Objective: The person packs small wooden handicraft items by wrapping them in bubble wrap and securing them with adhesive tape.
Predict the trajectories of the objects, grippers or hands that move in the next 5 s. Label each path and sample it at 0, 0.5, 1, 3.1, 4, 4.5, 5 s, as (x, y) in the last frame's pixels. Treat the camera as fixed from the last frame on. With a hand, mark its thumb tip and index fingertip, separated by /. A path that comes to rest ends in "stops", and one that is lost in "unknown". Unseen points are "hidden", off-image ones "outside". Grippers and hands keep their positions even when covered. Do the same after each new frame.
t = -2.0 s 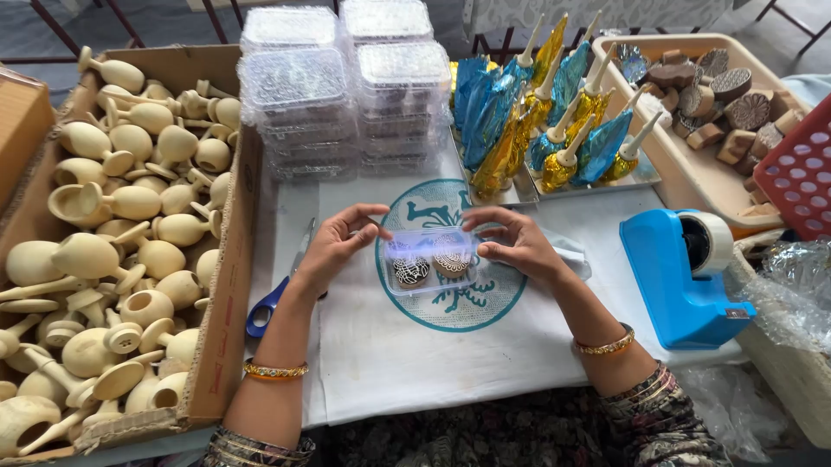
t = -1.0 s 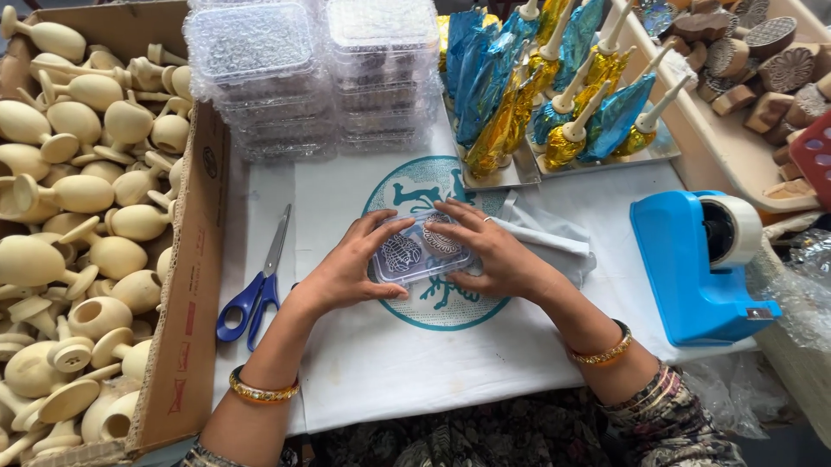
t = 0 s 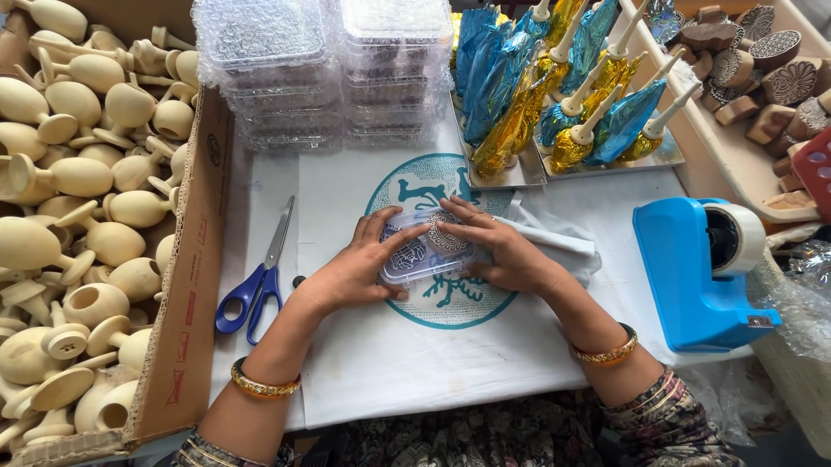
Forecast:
sheet of bubble wrap: hidden hidden hidden outside outside outside (758, 12)
small pale grey cloth: (554, 241) (554, 241) (606, 252) stops
left hand: (404, 306)/(431, 227) (419, 304)/(432, 229) (421, 296)/(431, 232) outside outside outside outside
right hand: (465, 279)/(431, 222) (459, 292)/(440, 225) (598, 245)/(582, 218) outside outside outside unknown

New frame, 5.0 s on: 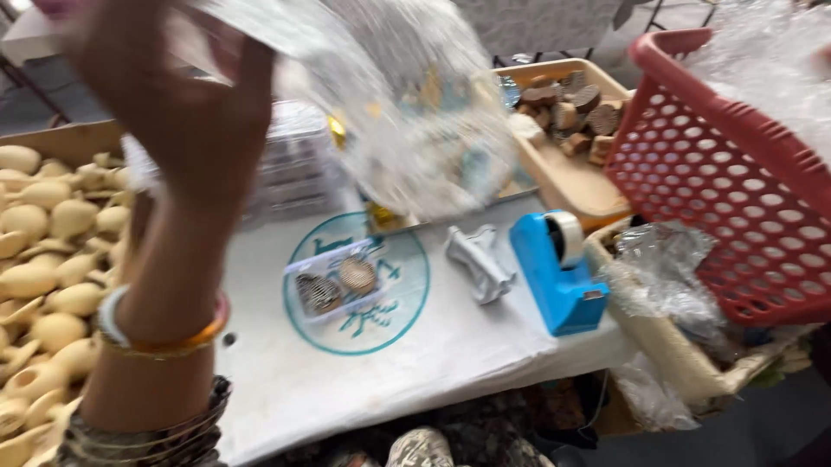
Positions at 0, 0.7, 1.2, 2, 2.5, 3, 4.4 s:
sheet of bubble wrap: (396, 110) (243, 294) (313, 335) (268, 296) (291, 296) (295, 319) (289, 356)
left hand: (282, 31)/(270, 20) (137, 309)/(120, 315) (270, 315)/(259, 317) (211, 271)/(199, 281) (213, 323)/(205, 314) (200, 399)/(204, 396) (298, 425)/(292, 393)

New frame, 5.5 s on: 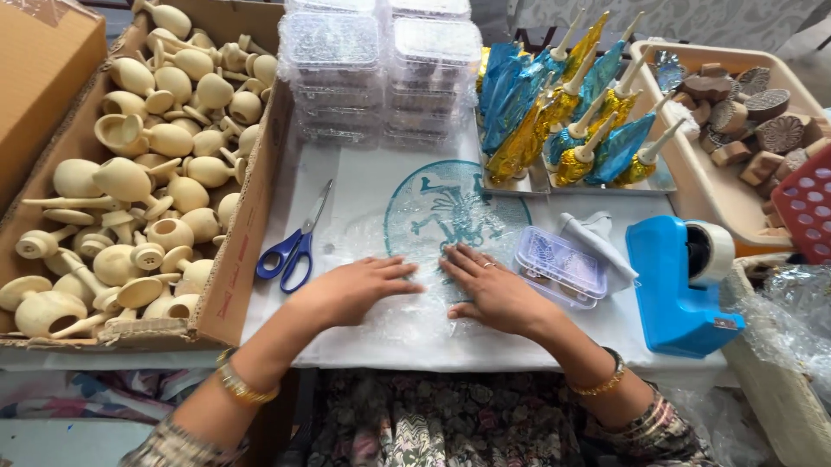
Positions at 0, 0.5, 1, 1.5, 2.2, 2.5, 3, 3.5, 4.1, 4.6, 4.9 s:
sheet of bubble wrap: (422, 259) (402, 256) (400, 261) (403, 260) (401, 263) (405, 270) (403, 279) (427, 251) (426, 262) (406, 263) (411, 258)
left hand: (359, 299)/(421, 287) (414, 291)/(406, 243) (415, 301)/(403, 251) (417, 302)/(403, 251) (402, 329)/(397, 273) (398, 358)/(404, 292) (326, 345)/(337, 340) (377, 346)/(431, 341) (350, 314)/(343, 328) (341, 322)/(341, 332) (343, 330)/(340, 322)
right hand: (448, 317)/(445, 261) (414, 299)/(410, 243) (416, 302)/(412, 252) (414, 293)/(418, 247) (422, 294)/(419, 254) (428, 313)/(426, 257) (444, 347)/(422, 268) (439, 339)/(424, 269) (440, 341)/(426, 272) (433, 323)/(424, 270) (468, 373)/(454, 305)

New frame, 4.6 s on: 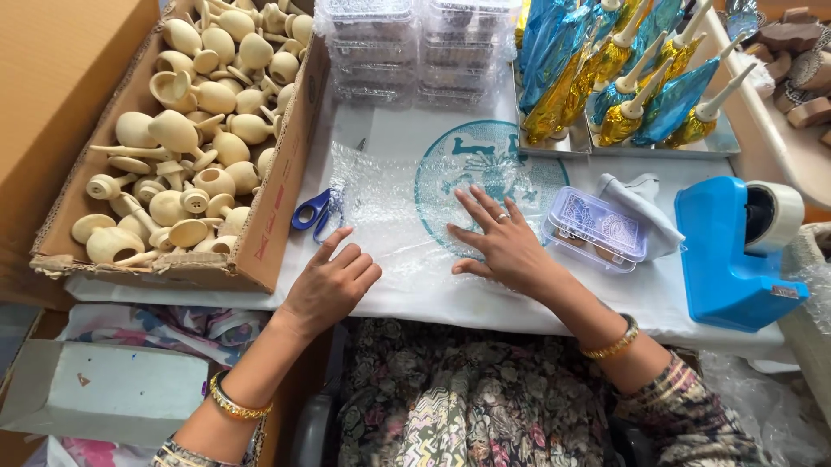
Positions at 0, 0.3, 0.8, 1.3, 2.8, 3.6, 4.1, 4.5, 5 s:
sheet of bubble wrap: (428, 218) (434, 214) (439, 380) (440, 199) (450, 216) (442, 216) (444, 200) (436, 204) (443, 215)
left hand: (363, 271)/(363, 280) (365, 278)/(362, 270) (325, 338)/(338, 336) (370, 162)/(352, 138) (417, 284)/(406, 282) (412, 291)/(441, 221) (426, 260)/(448, 196) (440, 231)/(456, 202) (473, 195)/(469, 168)
right hand: (452, 279)/(447, 228) (485, 330)/(475, 263) (560, 318)/(543, 296) (506, 172)/(509, 150) (435, 263)/(420, 211) (432, 256)/(420, 208) (432, 260)/(423, 210) (436, 283)/(425, 209) (448, 260)/(453, 210)

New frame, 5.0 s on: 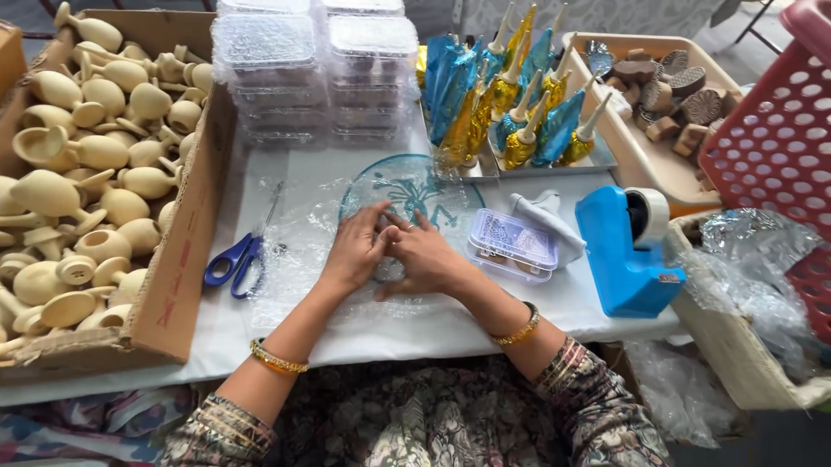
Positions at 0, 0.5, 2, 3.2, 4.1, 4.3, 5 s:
small clear plastic box of wooden stamps: (513, 246) (499, 238) (511, 228) (407, 221) (372, 223) (369, 226) (379, 224)
sheet of bubble wrap: (370, 253) (362, 248) (368, 249) (371, 239) (371, 239) (371, 239) (378, 226)
left hand: (396, 230)/(389, 205) (416, 276)/(407, 224) (414, 291)/(410, 229) (383, 230)/(360, 161) (368, 210)/(358, 188) (342, 197)/(334, 183) (366, 188)/(360, 183)
right hand: (381, 297)/(379, 247) (488, 272)/(493, 229) (529, 255)/(529, 242) (440, 239)/(419, 198) (381, 200)/(382, 198) (381, 201)/(383, 199) (385, 185)/(389, 157)

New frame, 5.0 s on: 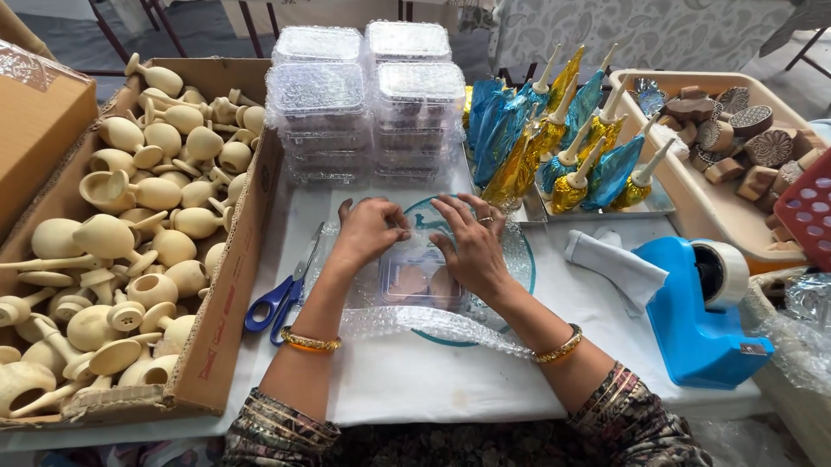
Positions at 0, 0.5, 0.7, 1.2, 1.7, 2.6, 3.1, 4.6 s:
left hand: (409, 235)/(402, 230) (411, 224)/(404, 222) (420, 233)/(415, 216) (421, 233)/(419, 228) (416, 235)/(416, 230) (425, 286)/(431, 250) (420, 291)/(436, 260) (416, 265)/(416, 245)
right hand: (430, 236)/(434, 208) (440, 227)/(444, 229) (439, 230)/(440, 230) (419, 347)/(417, 301) (436, 292)/(418, 265) (429, 223)/(436, 189) (427, 213)/(433, 211) (429, 270)/(430, 262)

